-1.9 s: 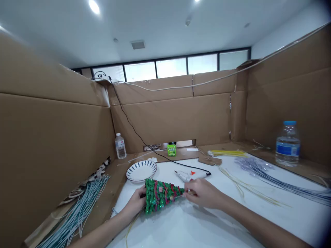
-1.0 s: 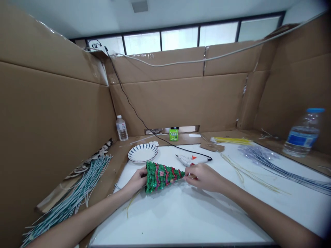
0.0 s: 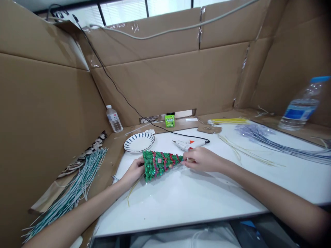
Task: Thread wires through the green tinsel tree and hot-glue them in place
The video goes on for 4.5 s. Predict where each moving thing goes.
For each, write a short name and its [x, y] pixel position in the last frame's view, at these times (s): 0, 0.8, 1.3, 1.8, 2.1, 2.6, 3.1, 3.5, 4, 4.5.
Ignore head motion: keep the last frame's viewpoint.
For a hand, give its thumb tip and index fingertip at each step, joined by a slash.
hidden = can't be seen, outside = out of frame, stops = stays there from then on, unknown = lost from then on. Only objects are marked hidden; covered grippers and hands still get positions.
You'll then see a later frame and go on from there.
green tinsel Christmas tree: [158, 164] [159, 163] [161, 160] [161, 158] stops
wooden-handled awl: [189, 160] [192, 158] [192, 157] [192, 157] [193, 158] [193, 157] [194, 155] [211, 138] [222, 155] [215, 154]
left hand: [152, 166]/[155, 166] [145, 160]/[150, 158] [155, 175]/[155, 154] [152, 163]/[153, 158] [150, 155]/[153, 157] [153, 171]/[154, 157] [152, 161]/[152, 157] stops
right hand: [185, 162]/[190, 164] [187, 160]/[189, 160] [188, 158]/[191, 160] [188, 158]/[190, 159] [188, 158]/[190, 160] [189, 157]/[192, 159] [189, 156]/[192, 158] [212, 141]/[211, 140] [218, 151]/[220, 151] [223, 137]/[227, 136]

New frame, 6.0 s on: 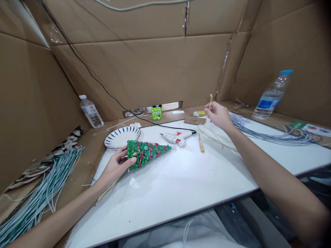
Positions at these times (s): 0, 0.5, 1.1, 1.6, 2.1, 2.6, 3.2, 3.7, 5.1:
yellow wire with white tip: [209, 109] [205, 102] [174, 133] [173, 136] [177, 140] [177, 155] [176, 156] stops
left hand: [136, 157]/[139, 154] [136, 157]/[139, 155] [137, 160]/[138, 152] [136, 160]/[137, 155] [137, 161]/[137, 157] [127, 157]/[133, 159] [138, 158]/[139, 155] [141, 159]/[142, 158] [141, 161]/[140, 160]
right hand: [206, 110]/[205, 109] [199, 107]/[194, 113] [163, 139]/[160, 146] [162, 142]/[159, 149] [163, 150]/[160, 156] [163, 160]/[154, 158] [159, 161]/[151, 158] [157, 160]/[150, 158] [156, 157]/[155, 161]

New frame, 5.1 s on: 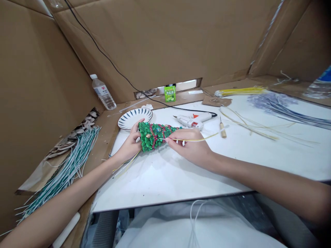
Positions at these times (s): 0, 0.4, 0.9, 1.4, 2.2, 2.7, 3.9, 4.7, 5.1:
yellow wire with white tip: [191, 141] [193, 141] [184, 141] [186, 140] [176, 145] [171, 145] [161, 144] stops
right hand: [169, 139]/[168, 144] [168, 140]/[167, 143] [165, 140]/[165, 144] [168, 139]/[168, 143] [165, 144]/[167, 146] [166, 143]/[169, 147] [164, 147]/[169, 147] [163, 147]/[165, 146] [166, 145]/[162, 144]

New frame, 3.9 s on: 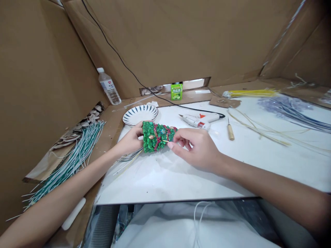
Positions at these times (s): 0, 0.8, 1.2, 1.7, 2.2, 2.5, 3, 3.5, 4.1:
right hand: [171, 145]/[176, 145] [170, 145]/[171, 145] [173, 144]/[169, 143] [173, 144]/[168, 144] [174, 144]/[168, 145] [174, 144]/[168, 145] [171, 144]/[166, 145] [172, 144]/[170, 144] [169, 144]/[166, 144]

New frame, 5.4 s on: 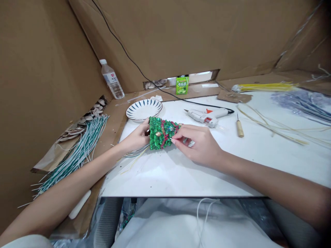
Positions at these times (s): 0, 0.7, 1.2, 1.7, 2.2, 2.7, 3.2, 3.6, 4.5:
left hand: [162, 138]/[165, 132] [164, 140]/[163, 137] [164, 140]/[165, 136] [165, 141]/[166, 135] [166, 141]/[167, 136] [167, 142]/[166, 137] [166, 141]/[166, 137] [168, 140]/[167, 137] [169, 141]/[168, 136]

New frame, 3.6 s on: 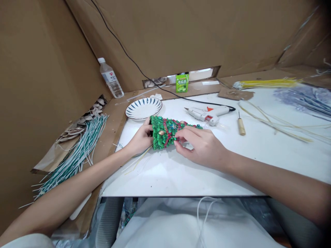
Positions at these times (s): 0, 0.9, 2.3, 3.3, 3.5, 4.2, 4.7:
right hand: [180, 140]/[178, 139] [180, 139]/[178, 140] [176, 137]/[170, 125] [175, 138]/[170, 125] [174, 139]/[169, 125] [173, 137]/[170, 126] [185, 127]/[176, 116]

